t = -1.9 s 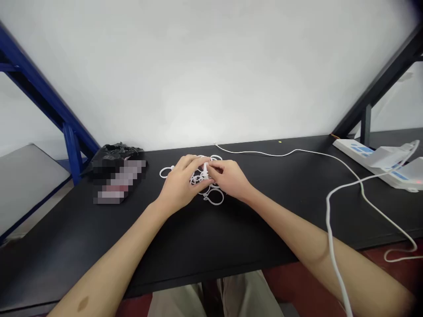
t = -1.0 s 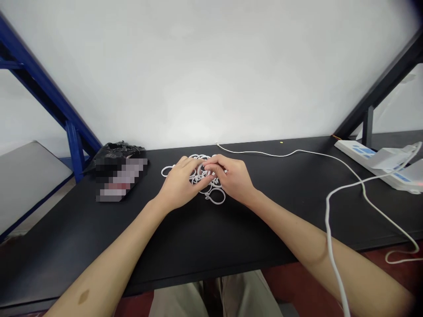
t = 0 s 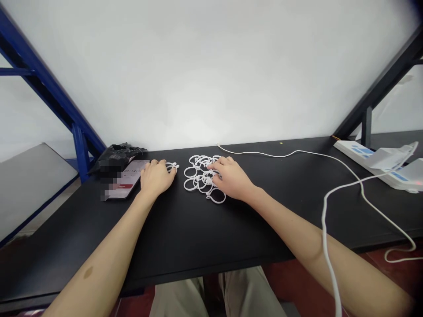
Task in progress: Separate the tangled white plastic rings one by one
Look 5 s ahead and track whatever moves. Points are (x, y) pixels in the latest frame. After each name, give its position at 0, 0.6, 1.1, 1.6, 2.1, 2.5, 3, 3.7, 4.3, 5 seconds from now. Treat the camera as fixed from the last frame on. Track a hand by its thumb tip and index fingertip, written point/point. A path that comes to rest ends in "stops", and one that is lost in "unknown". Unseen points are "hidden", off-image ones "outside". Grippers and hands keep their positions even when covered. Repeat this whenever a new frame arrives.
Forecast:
white plastic ring: hidden hidden (201, 166) (200, 169) (199, 170) (200, 170) (187, 162) (172, 166) hidden hidden
left hand: (174, 168)/(167, 165) (180, 162)/(177, 158) (206, 176)/(204, 156) (206, 176)/(206, 161) (207, 179)/(207, 165) (209, 178)/(208, 165) (192, 165)/(188, 154) (181, 162)/(175, 152) (209, 177)/(210, 165) (208, 179)/(209, 169)
right hand: (216, 175)/(208, 169) (214, 172)/(206, 171) (207, 166)/(204, 163) (205, 168)/(202, 164) (207, 166)/(201, 168) (209, 165)/(203, 170) (205, 170)/(204, 167) (202, 180)/(202, 180) (207, 165)/(207, 165) (204, 169)/(203, 168)

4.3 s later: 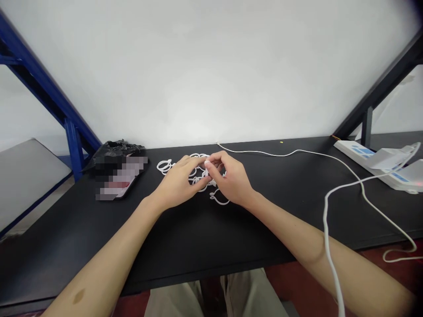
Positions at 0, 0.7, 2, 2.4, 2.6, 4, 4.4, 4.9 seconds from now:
white plastic ring: (203, 168) (202, 169) (188, 158) (168, 162) (168, 163) hidden hidden hidden
left hand: (210, 176)/(211, 164) (208, 178)/(209, 167) (192, 162)/(190, 149) (174, 164)/(165, 158) (173, 164)/(164, 158) (211, 180)/(210, 167) stops
right hand: (208, 164)/(208, 164) (205, 168)/(204, 167) (203, 172)/(207, 173) (206, 207)/(212, 190) (209, 205)/(214, 196) (206, 161)/(209, 165) (205, 165)/(204, 167) (205, 166)/(206, 172)

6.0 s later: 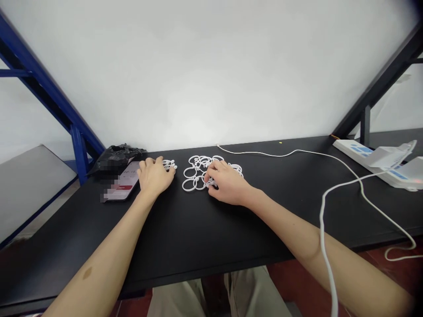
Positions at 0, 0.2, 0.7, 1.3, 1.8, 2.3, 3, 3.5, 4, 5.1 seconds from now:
white plastic ring: hidden hidden (196, 169) (199, 167) (199, 169) (200, 170) (171, 166) (169, 166) hidden hidden
left hand: (172, 165)/(162, 158) (175, 163)/(166, 154) (197, 173)/(202, 167) (206, 176)/(205, 159) (210, 182)/(206, 170) (210, 182)/(205, 171) (177, 168)/(167, 163) (174, 167)/(164, 160) (193, 168)/(192, 161) (205, 174)/(207, 160)
right hand: (211, 185)/(207, 183) (211, 182)/(207, 182) (210, 173)/(207, 172) (203, 170)/(206, 167) (202, 171)/(201, 172) (205, 169)/(204, 173) (214, 184)/(208, 181) (212, 172)/(206, 174) (210, 177)/(207, 177) (211, 161)/(209, 161)

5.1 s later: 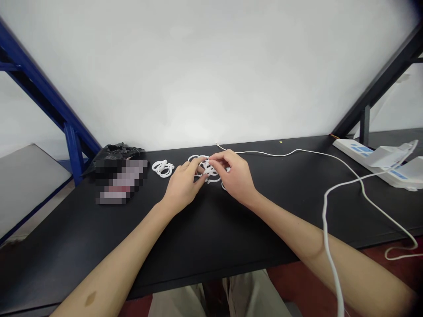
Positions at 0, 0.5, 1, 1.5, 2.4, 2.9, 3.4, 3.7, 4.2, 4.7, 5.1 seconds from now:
white plastic ring: (204, 166) (206, 165) (204, 164) (204, 165) (196, 171) (206, 167) (204, 170) (205, 170) (170, 161) (170, 167) (170, 167)
left hand: (205, 174)/(207, 160) (206, 169)/(204, 166) (204, 164)/(202, 161) (202, 160)/(201, 157) (197, 172)/(196, 165) (207, 174)/(206, 158) (210, 180)/(209, 164) (210, 180)/(210, 166) (177, 162)/(168, 154) (176, 164)/(169, 154) (206, 176)/(205, 155)
right hand: (212, 161)/(210, 162) (217, 157)/(215, 160) (212, 161)/(211, 164) (211, 165)/(210, 171) (212, 159)/(215, 158) (206, 164)/(207, 164) (206, 169)/(206, 170) (206, 168)/(206, 171) (202, 193)/(209, 189) (204, 177)/(207, 181) (204, 170)/(207, 173)

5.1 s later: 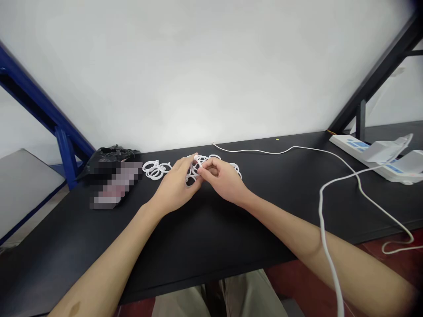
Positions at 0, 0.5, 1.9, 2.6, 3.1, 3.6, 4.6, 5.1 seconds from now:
white plastic ring: (196, 164) (197, 168) (197, 170) (197, 167) (160, 162) hidden hidden hidden
left hand: (201, 176)/(200, 155) (203, 179)/(200, 154) (207, 179)/(205, 166) (205, 177)/(203, 162) (166, 162)/(159, 154) (174, 163)/(171, 155) (200, 174)/(201, 160) (204, 180)/(205, 173)
right hand: (199, 170)/(202, 173) (201, 167)/(199, 165) (200, 168)/(199, 172) (201, 167)/(205, 171) (200, 180)/(198, 176) (197, 186)/(196, 186) (201, 169)/(198, 161) (200, 169)/(198, 172)

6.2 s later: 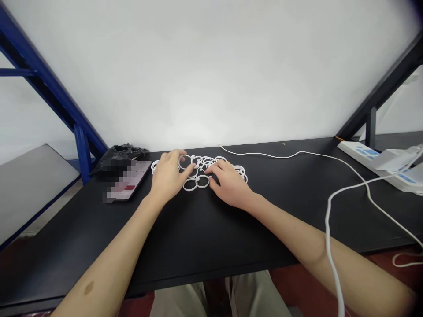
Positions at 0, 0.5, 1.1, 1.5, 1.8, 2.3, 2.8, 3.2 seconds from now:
white plastic ring: (185, 162) (171, 166) stops
white plastic ring: (202, 181) (202, 181) (201, 174) (201, 173) (202, 181) (195, 169) (191, 172) (200, 184)
left hand: (193, 164)/(187, 155) (170, 163)/(169, 162) (205, 177)/(206, 171) (202, 175)/(205, 172) (203, 175)/(206, 177) (199, 165)/(202, 168) (197, 164)/(198, 168) (201, 182)/(205, 166)
right hand: (211, 177)/(205, 173) (210, 182)/(209, 184) (215, 172)/(210, 172) (213, 167)/(209, 167) (209, 168)/(208, 168) (213, 165)/(212, 169) (214, 166)/(213, 170) (217, 160)/(216, 163)

